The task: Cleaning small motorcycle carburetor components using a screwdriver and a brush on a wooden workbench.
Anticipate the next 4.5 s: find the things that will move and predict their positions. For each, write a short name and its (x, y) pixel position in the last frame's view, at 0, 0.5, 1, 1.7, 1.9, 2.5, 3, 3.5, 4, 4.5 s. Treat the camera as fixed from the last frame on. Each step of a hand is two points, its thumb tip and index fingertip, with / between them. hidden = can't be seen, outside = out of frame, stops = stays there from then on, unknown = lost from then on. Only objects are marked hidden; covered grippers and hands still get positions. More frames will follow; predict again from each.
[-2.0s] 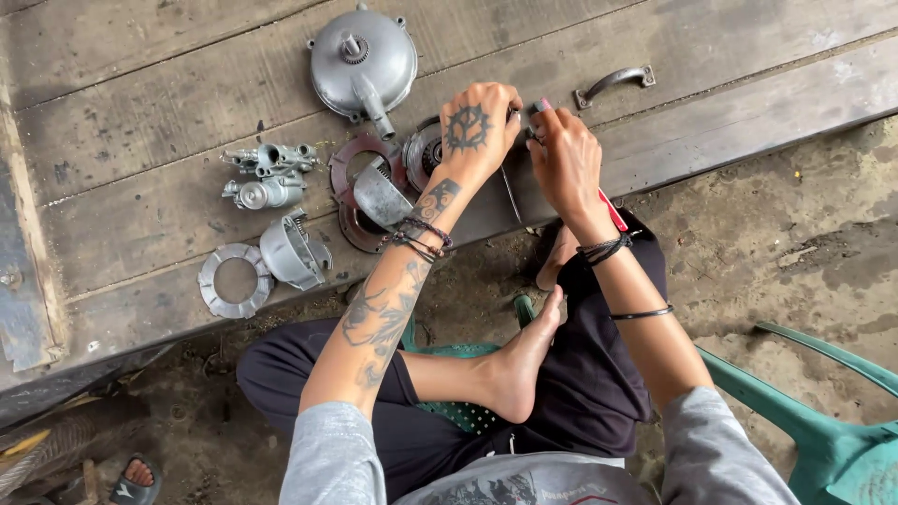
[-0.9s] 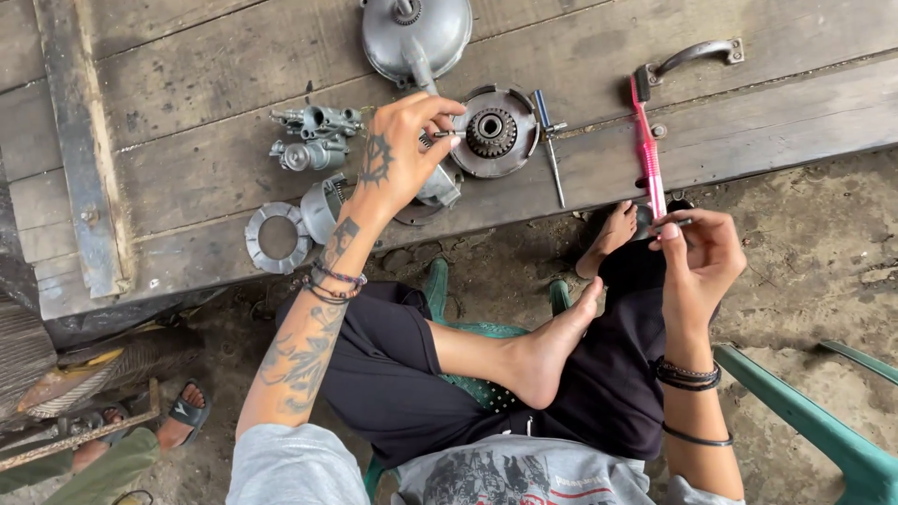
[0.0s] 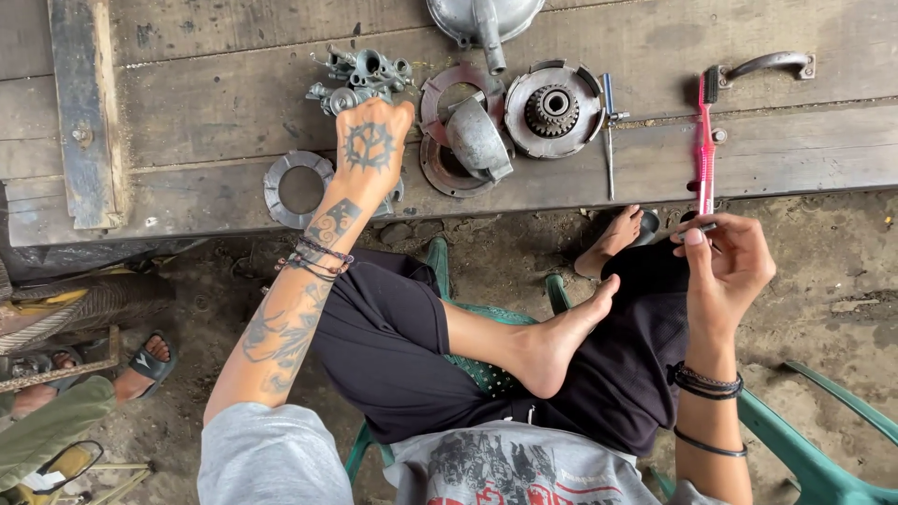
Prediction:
small screw with spring: (436, 118) (402, 124) stops
small dark bolt: (697, 229) (640, 241) (583, 377) (574, 396) (567, 418) (559, 434) (580, 431) (597, 406) (613, 385) (625, 381)
left hand: (367, 140)/(391, 142) (548, 240)/(548, 206) (574, 364)/(549, 382) (574, 401)/(536, 414) (551, 403)/(524, 411) (538, 417)/(520, 421) (567, 426)/(536, 422) (595, 405)/(553, 414) (615, 371)/(570, 387) (626, 365)/(586, 383)
right hand: (693, 224)/(703, 223) (632, 255)/(649, 245) (567, 402)/(600, 371) (574, 447)/(589, 394) (621, 481)/(618, 414) outside/(622, 446) (598, 480)/(620, 375) (600, 413)/(585, 410) (592, 400)/(627, 360) (594, 409)/(611, 346)

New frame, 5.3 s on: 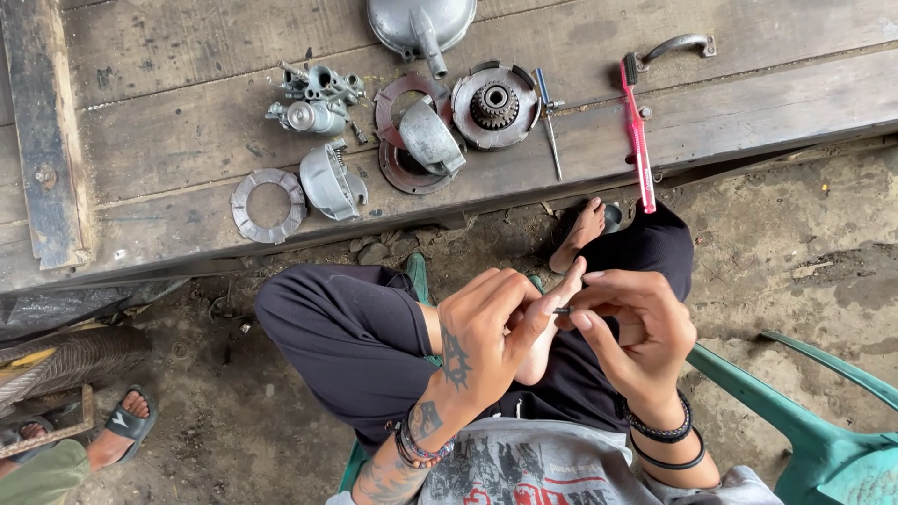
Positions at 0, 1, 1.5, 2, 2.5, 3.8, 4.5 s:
small dark bolt: (564, 310) (580, 327) (582, 324) (586, 314) (581, 302) (571, 319) (578, 310)
left hand: (554, 290)/(525, 320) (577, 344)/(574, 311) (567, 307)/(573, 313) (570, 298)/(564, 303) (569, 289)/(576, 296) (552, 281)/(527, 324) (555, 279)/(552, 305)
right hand: (583, 311)/(597, 276) (595, 335)/(641, 315) (585, 332)/(626, 322) (593, 325)/(640, 315) (595, 320)/(628, 320) (583, 325)/(592, 311) (571, 332)/(587, 325)

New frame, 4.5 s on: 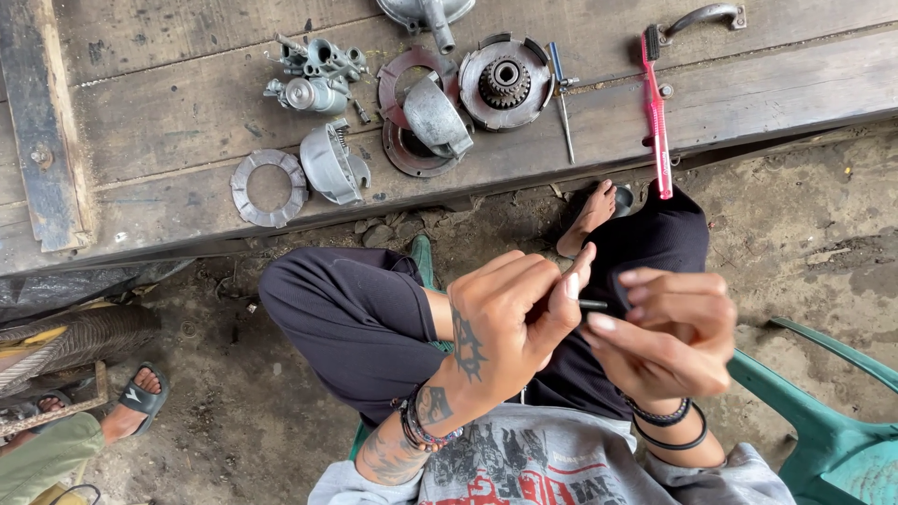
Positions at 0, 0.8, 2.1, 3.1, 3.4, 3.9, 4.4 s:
pink toothbrush: (655, 112) (655, 112) (655, 112) (660, 73) (660, 102) stops
small dark bolt: (592, 304) (564, 155) (595, 51) (600, 44) stops
small metal nut: hidden (675, 151) hidden (608, 52) stops
short metal valve stem: (568, 81) (568, 81) hidden hidden (578, 74) (586, 211) (549, 323)
left hand: (570, 273)/(564, 299) (590, 153)/(586, 151) (582, 46)/(579, 47) (588, 46)/(587, 34) (588, 27)/(592, 13) (585, 223)/(577, 193) (548, 324)/(551, 316)
right hand: (583, 326)/(600, 320) (671, 149)/(687, 140) (617, 45)/(619, 40) (639, 65)/(644, 57) (581, 86)/(580, 65) (578, 228)/(585, 203) (560, 316)/(564, 296)

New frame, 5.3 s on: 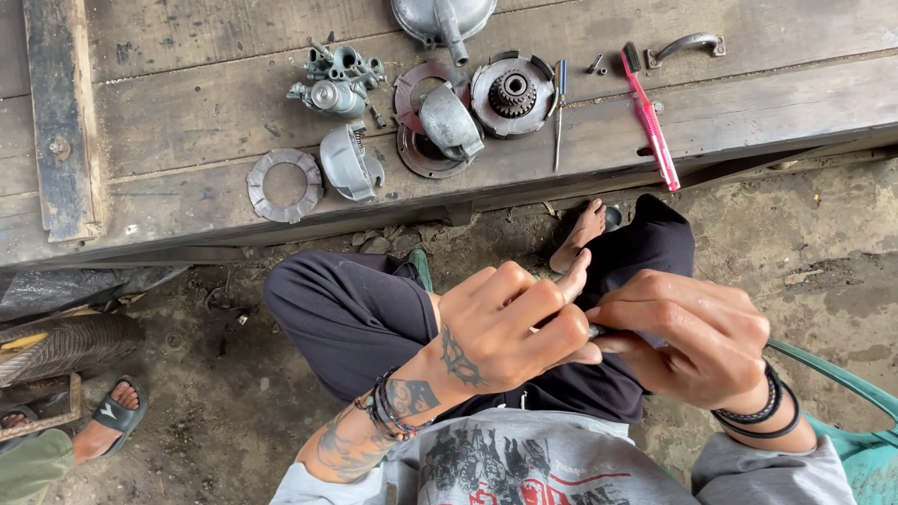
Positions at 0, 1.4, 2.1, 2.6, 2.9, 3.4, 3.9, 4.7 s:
short metal valve stem: (596, 331) (567, 312) (550, 290) (570, 311) (590, 321) (553, 275) (569, 290) (570, 276)
left hand: (598, 356)/(568, 320) (544, 271)/(531, 303) (567, 318)/(534, 268) (553, 338)/(565, 311) (591, 333)/(567, 334) (543, 273)/(522, 283) (543, 256)/(539, 283) (556, 255)/(531, 276)
right hand: (599, 335)/(604, 316) (562, 311)/(594, 315) (555, 294)/(566, 285) (580, 326)/(596, 346) (596, 355)/(557, 359) (554, 276)/(568, 278) (561, 294)/(588, 293) (562, 267)/(591, 273)

